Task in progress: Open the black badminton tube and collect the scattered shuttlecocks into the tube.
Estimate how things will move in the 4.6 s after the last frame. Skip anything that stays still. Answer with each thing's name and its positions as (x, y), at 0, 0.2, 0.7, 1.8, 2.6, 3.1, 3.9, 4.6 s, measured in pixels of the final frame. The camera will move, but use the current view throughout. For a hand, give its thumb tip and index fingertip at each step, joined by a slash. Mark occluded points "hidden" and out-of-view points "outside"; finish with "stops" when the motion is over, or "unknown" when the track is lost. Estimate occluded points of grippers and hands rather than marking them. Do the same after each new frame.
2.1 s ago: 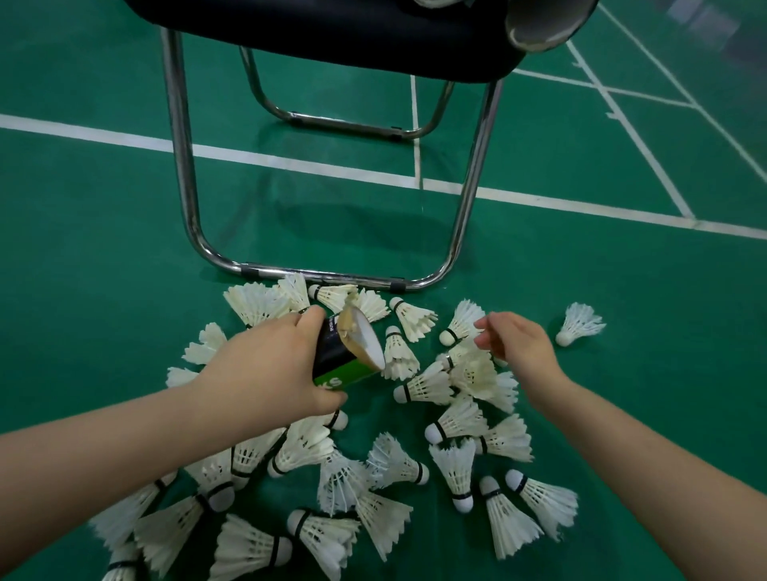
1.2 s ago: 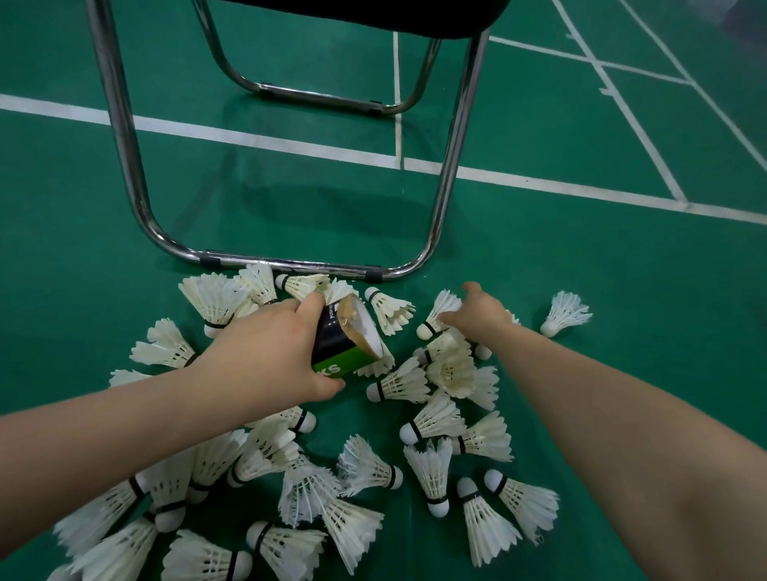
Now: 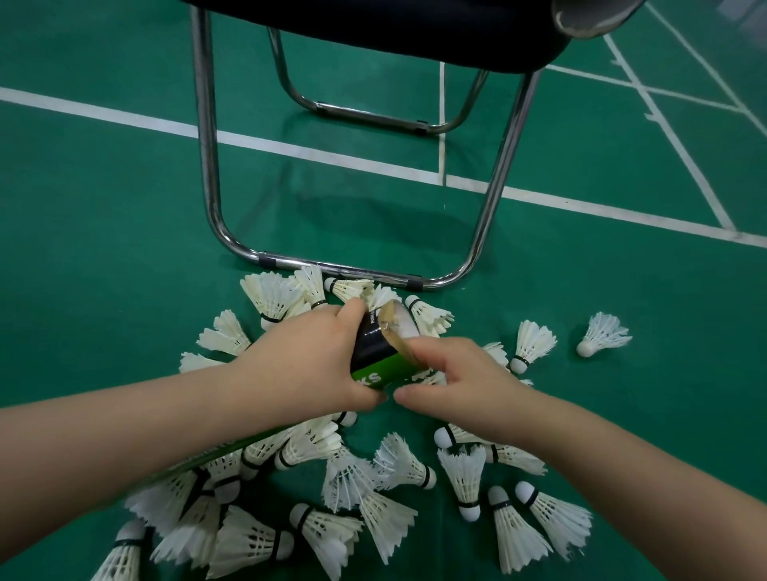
black and green shuttlecock tube with torn rim: (264, 425) (272, 394) (220, 289) (28, 138) (61, 141) (56, 151) (16, 177) (104, 267)
white plastic tube cap: hidden hidden outside outside outside outside outside (245, 64)
left hand: (387, 390)/(365, 330) (396, 378)/(370, 319) (419, 192)/(370, 118) outside outside outside outside (230, 174)/(164, 80)
right hand: (391, 391)/(364, 378) (384, 393)/(389, 388) (317, 84)/(383, 137) outside outside outside outside outside

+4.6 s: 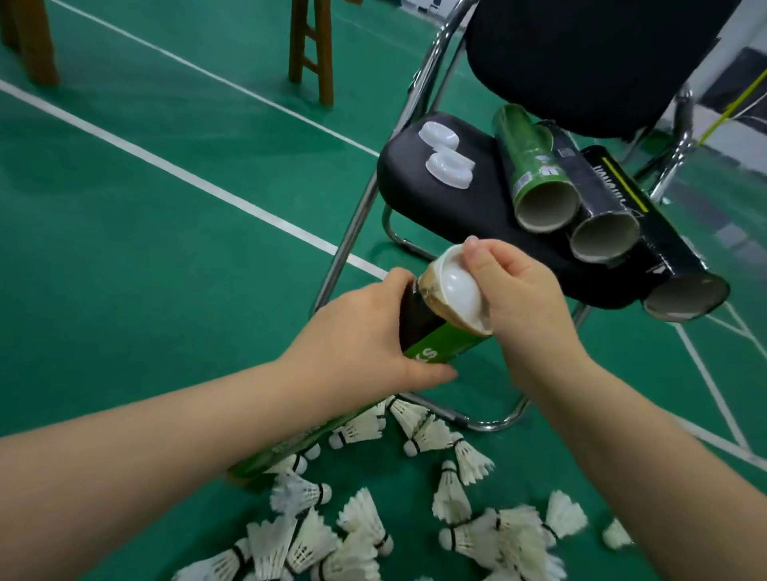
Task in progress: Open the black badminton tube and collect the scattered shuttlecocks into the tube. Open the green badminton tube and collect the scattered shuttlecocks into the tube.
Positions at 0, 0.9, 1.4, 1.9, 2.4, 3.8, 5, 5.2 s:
black and green shuttlecock tube with torn rim: (354, 395) (388, 440) (375, 438) (390, 416) (317, 340) (511, 141) (500, 160) (509, 161)
green shuttlecock tube: (531, 165) (531, 165) (531, 165) (531, 165) (531, 165) (531, 165) (555, 149) (575, 138)
white plastic tube cap: (463, 289) (510, 347) (492, 357) (477, 365) (509, 348) hidden (499, 207) (510, 206)
left hand: (461, 368)/(426, 295) (512, 424)/(476, 346) (502, 421)/(468, 350) (470, 416)/(450, 362) (472, 413)/(486, 298) (486, 177)/(516, 133) (487, 187)/(506, 147) (506, 197)/(518, 134)
right hand: (461, 239)/(444, 262) (510, 312)/(497, 319) (489, 331)/(468, 328) (429, 368)/(452, 289) (455, 399)/(483, 297) (507, 190)/(514, 151) (558, 183)/(582, 145) (583, 181)/(615, 137)

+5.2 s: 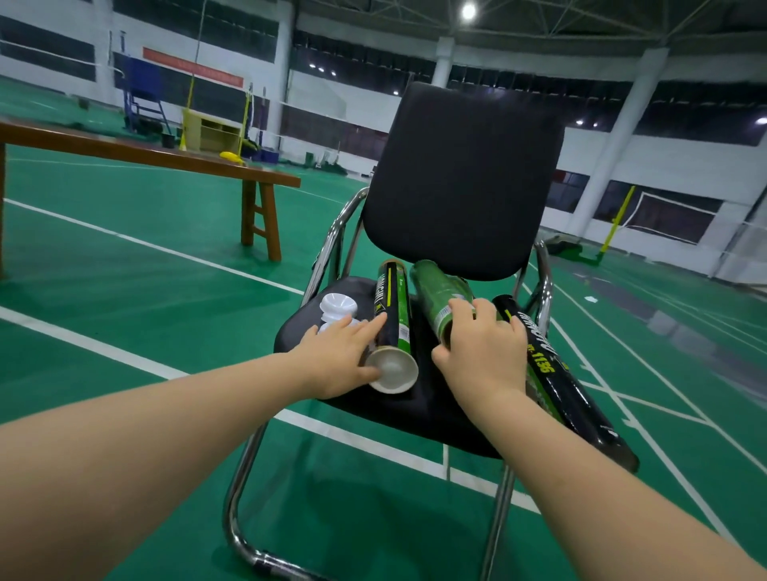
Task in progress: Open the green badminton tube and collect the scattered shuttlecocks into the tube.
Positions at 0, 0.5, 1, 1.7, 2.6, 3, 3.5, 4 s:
black and green shuttlecock tube with torn rim: (392, 323) (409, 335) (426, 347) stops
green shuttlecock tube: (441, 300) (375, 271) (225, 348) outside outside outside outside outside
white plastic tube cap: (391, 370) (412, 370) (434, 371) stops
left hand: (383, 364)/(386, 306) (399, 338)/(420, 235) (247, 467)/(290, 369) outside outside outside outside outside
right hand: (444, 344)/(459, 305) (381, 363)/(410, 304) (228, 494)/(262, 395) outside outside outside outside outside

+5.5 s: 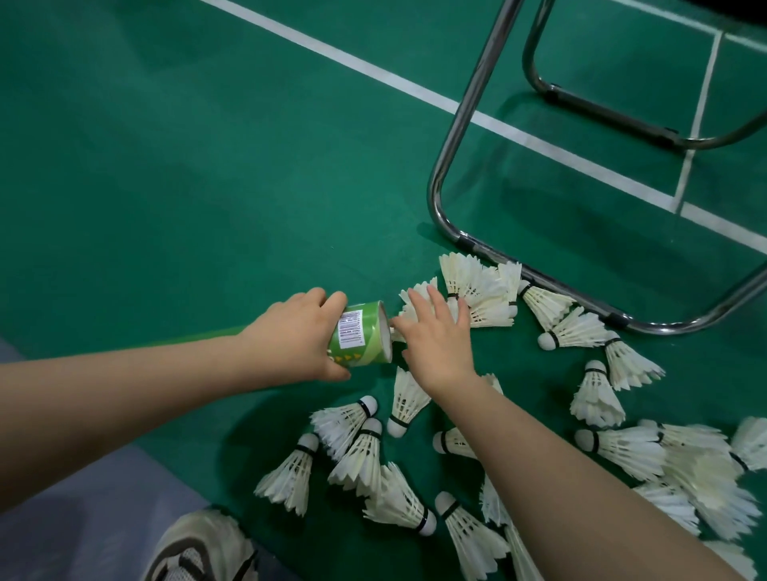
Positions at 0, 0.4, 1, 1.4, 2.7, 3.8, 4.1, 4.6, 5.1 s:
green shuttlecock tube: (240, 347) (229, 353) (253, 380) (256, 359) (315, 318) (344, 300) (363, 283) (372, 283) (356, 284)
white feather shuttlecock: hidden (436, 314) (427, 366) hidden hidden hidden hidden hidden hidden
white feather shuttlecock: (417, 297) (417, 297) (417, 297) (417, 297) (439, 292) hidden hidden hidden hidden
white feather shuttlecock: (458, 276) (458, 276) (458, 276) (458, 276) (458, 276) (458, 276) (458, 276) (465, 272) (475, 253)
left hand: (353, 372)/(340, 320) (349, 375)/(335, 326) (392, 408)/(378, 351) (385, 381)/(366, 328) (378, 339)/(355, 291) (404, 314)/(381, 270) (413, 297)/(392, 255) (421, 297)/(397, 257) (416, 301)/(389, 255)
right hand: (409, 339)/(390, 314) (452, 307)/(454, 325) (384, 398)/(369, 379) (378, 322)/(366, 330) (464, 271)/(462, 285) (418, 252)/(411, 266) (452, 245)/(451, 243) (476, 262)/(475, 256) (502, 242)/(488, 263)

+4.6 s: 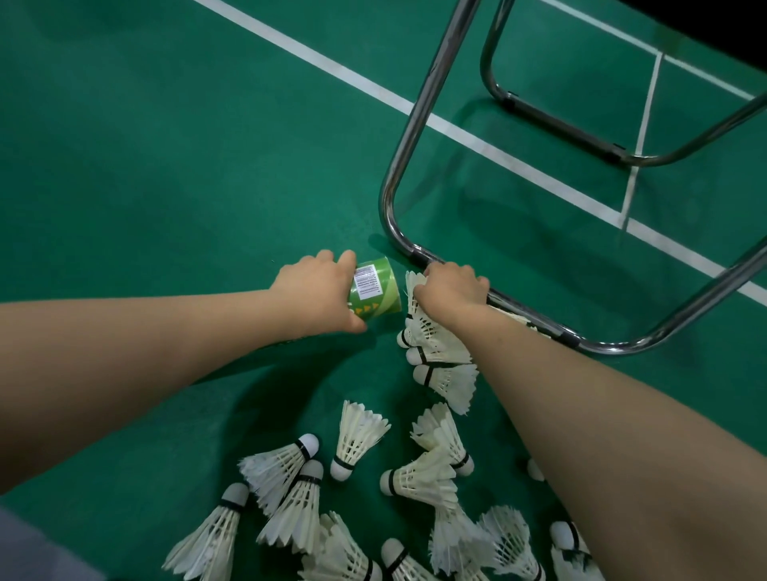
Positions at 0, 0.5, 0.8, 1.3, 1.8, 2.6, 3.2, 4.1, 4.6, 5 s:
green shuttlecock tube: (312, 309) (288, 315) (225, 337) (143, 349) (163, 341) (227, 349) (239, 363) (270, 389) (280, 361) (279, 355)
white feather shuttlecock: (417, 291) (423, 282) (373, 305) hidden hidden hidden hidden hidden hidden hidden
white feather shuttlecock: (464, 314) (464, 314) (464, 314) (464, 314) (464, 314) (487, 298) (456, 369) hidden hidden hidden
left hand: (367, 324)/(341, 279) (358, 333)/(329, 280) (343, 363)/(314, 299) (329, 373)/(301, 303) (315, 370)/(298, 295) (366, 389)/(355, 315) (385, 402)/(373, 327) (421, 443)/(423, 362) (412, 404)/(409, 331) (412, 395)/(407, 325)
right hand: (428, 282)/(428, 274) (451, 271)/(437, 294) (366, 353)/(339, 320) (297, 379)/(277, 357) (482, 311)/(472, 291) (486, 291)/(496, 306) (440, 358)/(433, 315) (422, 380)/(395, 400) (500, 343)/(502, 317) (506, 316)/(505, 307)

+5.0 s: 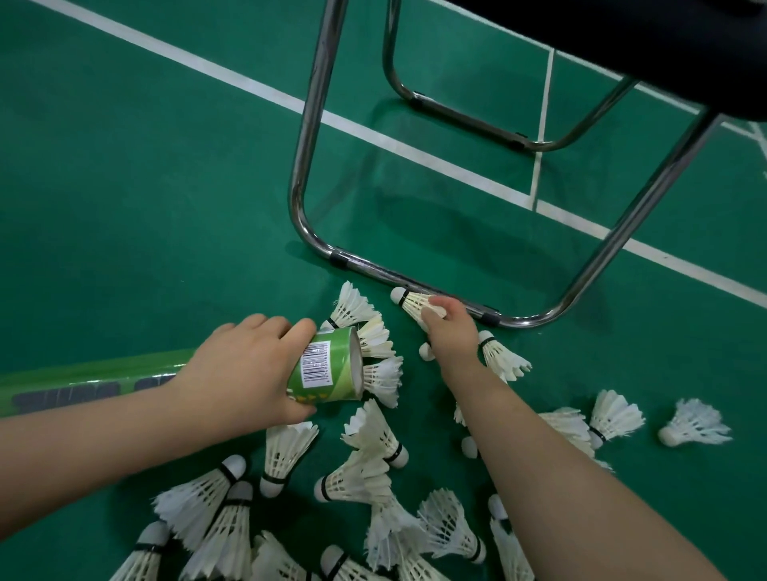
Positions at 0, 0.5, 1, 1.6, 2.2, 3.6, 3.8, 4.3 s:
green shuttlecock tube: (177, 381) (147, 394) (92, 425) (93, 441) (91, 432) (151, 422) (141, 444) (122, 424)
white feather shuttlecock: (417, 305) (386, 345) (339, 373) hidden hidden hidden hidden hidden
white feather shuttlecock: (431, 349) (431, 349) (431, 349) (431, 349) (431, 349) (373, 367) hidden hidden
left hand: (328, 399)/(319, 329) (318, 411)/(308, 336) (297, 424)/(277, 335) (286, 473)/(280, 391) (285, 435)/(272, 361) (337, 438)/(320, 357) (333, 464)/(319, 382) (310, 436)/(301, 365)
right hand: (427, 307)/(427, 299) (411, 329)/(412, 326) (337, 396)/(321, 374) (259, 537)/(235, 446) (378, 401)/(405, 353) (357, 387)/(329, 407) (301, 471)/(298, 451) (262, 456)/(255, 427)

